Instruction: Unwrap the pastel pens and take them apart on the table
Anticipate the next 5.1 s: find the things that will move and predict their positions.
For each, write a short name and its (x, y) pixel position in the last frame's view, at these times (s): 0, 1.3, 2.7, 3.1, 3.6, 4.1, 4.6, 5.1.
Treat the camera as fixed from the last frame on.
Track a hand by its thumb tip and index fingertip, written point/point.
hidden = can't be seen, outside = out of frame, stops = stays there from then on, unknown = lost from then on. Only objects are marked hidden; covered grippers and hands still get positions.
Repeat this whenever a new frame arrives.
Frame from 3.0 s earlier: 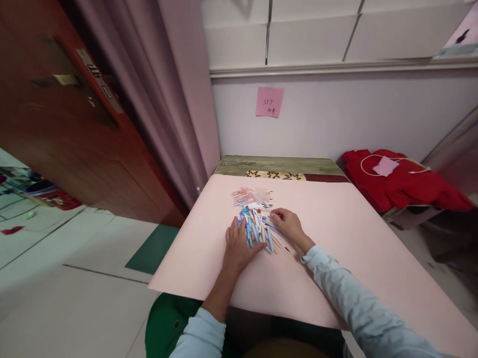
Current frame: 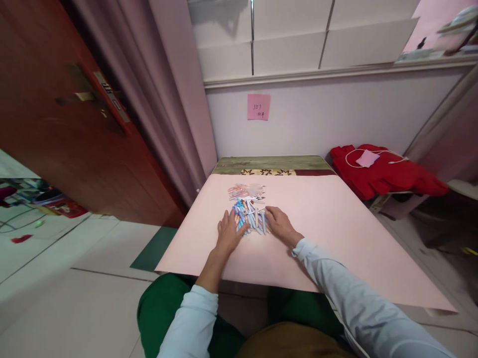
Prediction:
left hand: (247, 225)/(235, 210) (282, 158)/(293, 190) (225, 218)/(226, 213) (229, 217)/(227, 213) (262, 217)/(257, 216) (250, 212)/(248, 214) (240, 213)/(234, 209) (253, 215)/(253, 210)
right hand: (267, 213)/(264, 210) (319, 154)/(309, 185) (270, 209)/(267, 208) (267, 210)/(265, 214) (274, 209)/(273, 210) (276, 205)/(275, 210) (279, 207)/(277, 209) (276, 211)/(276, 212)

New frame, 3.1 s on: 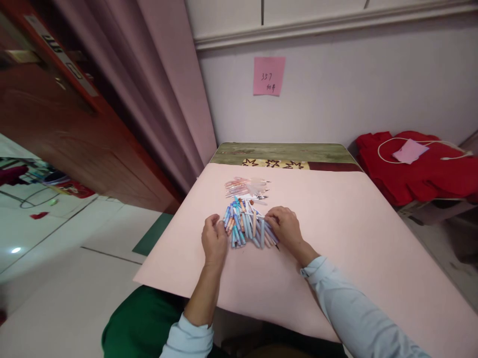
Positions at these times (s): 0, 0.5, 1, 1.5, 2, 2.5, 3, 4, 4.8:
thin white pen: (259, 216) (267, 214) (268, 211) (270, 214) (269, 215) (272, 208) (269, 211) (268, 215) hidden
left hand: (221, 222)/(219, 216) (261, 226)/(255, 224) (245, 222)/(243, 223) (232, 222)/(226, 215) (249, 225)/(250, 219) (250, 225)/(255, 219) (240, 225)/(245, 217) (230, 225)/(235, 217) (235, 223)/(236, 220)
right hand: (268, 216)/(266, 220) (278, 216)/(276, 216) (280, 211)/(278, 216) (284, 213)/(282, 215) (280, 218)/(280, 218) (283, 213)/(282, 215) (281, 215)/(280, 218) (279, 216)/(279, 217) (264, 236)/(255, 228)

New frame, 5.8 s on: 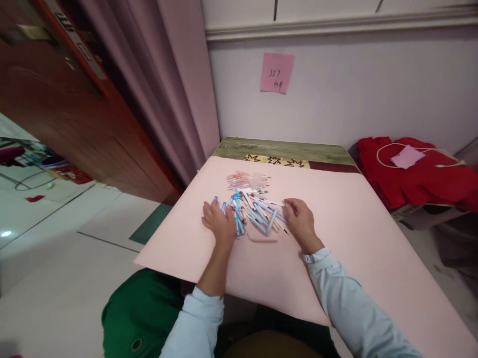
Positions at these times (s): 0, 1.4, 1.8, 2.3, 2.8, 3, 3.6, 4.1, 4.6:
peach pen: (263, 240) (258, 234) stops
blue pen: (223, 207) (218, 203) (219, 202) (225, 204) (226, 199) (230, 197) (226, 200) stops
left hand: (226, 206)/(219, 199) (211, 208)/(216, 200) (220, 206)/(219, 204) (224, 208)/(227, 203) (217, 203)/(223, 197) (225, 199)/(231, 197) (211, 202)/(213, 196) (227, 209)/(227, 209) (219, 207)/(220, 204)
right hand: (288, 205)/(285, 202) (257, 236)/(258, 232) (265, 231)/(262, 232) stops

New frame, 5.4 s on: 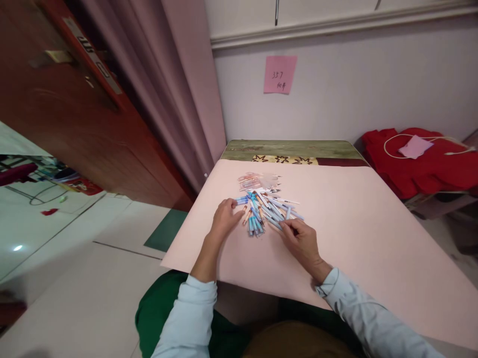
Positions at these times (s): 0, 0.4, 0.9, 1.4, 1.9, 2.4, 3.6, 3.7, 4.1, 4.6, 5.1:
peach pen with brown end: hidden hidden hidden hidden hidden hidden (292, 195) (296, 193) (296, 201) (288, 202) (248, 206)
left hand: (241, 212)/(238, 205) (242, 220)/(244, 216) (239, 209)/(242, 208) (258, 210)/(251, 218) (249, 207)/(246, 212) (240, 214)/(239, 209) (235, 216)/(236, 211) (235, 215)/(235, 211) (258, 225)/(259, 225) (285, 210)/(283, 206) (252, 207)/(251, 208)
right hand: (283, 224)/(281, 227) (284, 224)/(281, 227) (284, 223)/(281, 226) (284, 223)/(281, 226) (284, 223)/(282, 226) (285, 226)/(282, 225) (293, 199)/(292, 198) (297, 198)/(295, 195) (296, 203)/(293, 205) (293, 206)/(287, 205) (289, 212)/(287, 212)

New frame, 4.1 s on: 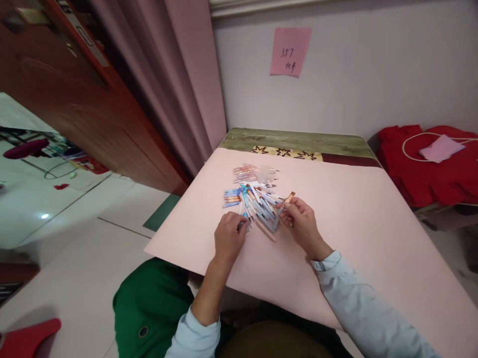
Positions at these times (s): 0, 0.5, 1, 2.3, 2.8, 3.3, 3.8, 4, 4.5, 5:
peach pen with brown end: (288, 201) (278, 201) (233, 202) (222, 209) (223, 208) (223, 207) (223, 208) (222, 207) (228, 208) (234, 213)
left hand: (244, 222)/(246, 223) (272, 210)/(271, 206) (237, 203)/(237, 204) (221, 208)/(222, 209) (222, 208)/(223, 208) (221, 208)/(224, 209) (222, 208)/(224, 208) (222, 208)/(221, 208) (232, 211)/(230, 208) (236, 216)/(235, 213)
right hand: (286, 203)/(284, 205) (283, 207)/(277, 204) (277, 213)/(276, 213) (252, 218)/(252, 216) (249, 208)/(252, 208) (246, 204)/(247, 204) unknown

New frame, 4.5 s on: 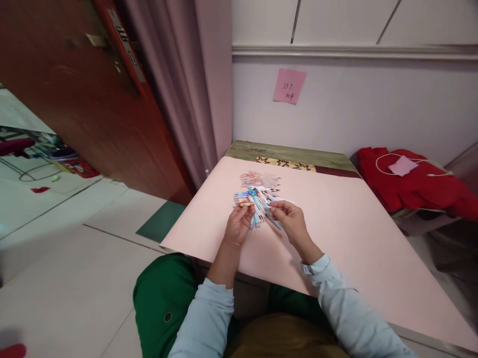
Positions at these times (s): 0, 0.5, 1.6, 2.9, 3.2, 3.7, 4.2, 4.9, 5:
peach pen with brown end: (245, 204) (250, 208) (266, 187) (275, 197) (269, 192) (262, 196) (268, 199) (252, 190) (250, 187)
pale blue-grey pen: hidden hidden hidden hidden (282, 213) (282, 213) (286, 211) (292, 224) (291, 225)
left hand: (248, 206)/(246, 204) (253, 210)/(251, 208) (265, 190)/(265, 189) (272, 198)/(274, 197) (268, 192)/(269, 191) (261, 196)/(263, 196) (269, 200)/(269, 199) (252, 190)/(252, 189) (250, 188)/(250, 188)
right hand: (270, 208)/(270, 207) (265, 211)/(265, 211) (273, 192)/(275, 194) (279, 200)/(280, 197) (282, 197)/(282, 194) (296, 213)/(297, 219) (284, 217)/(288, 227) (300, 234)/(303, 238) (298, 234)/(302, 239)

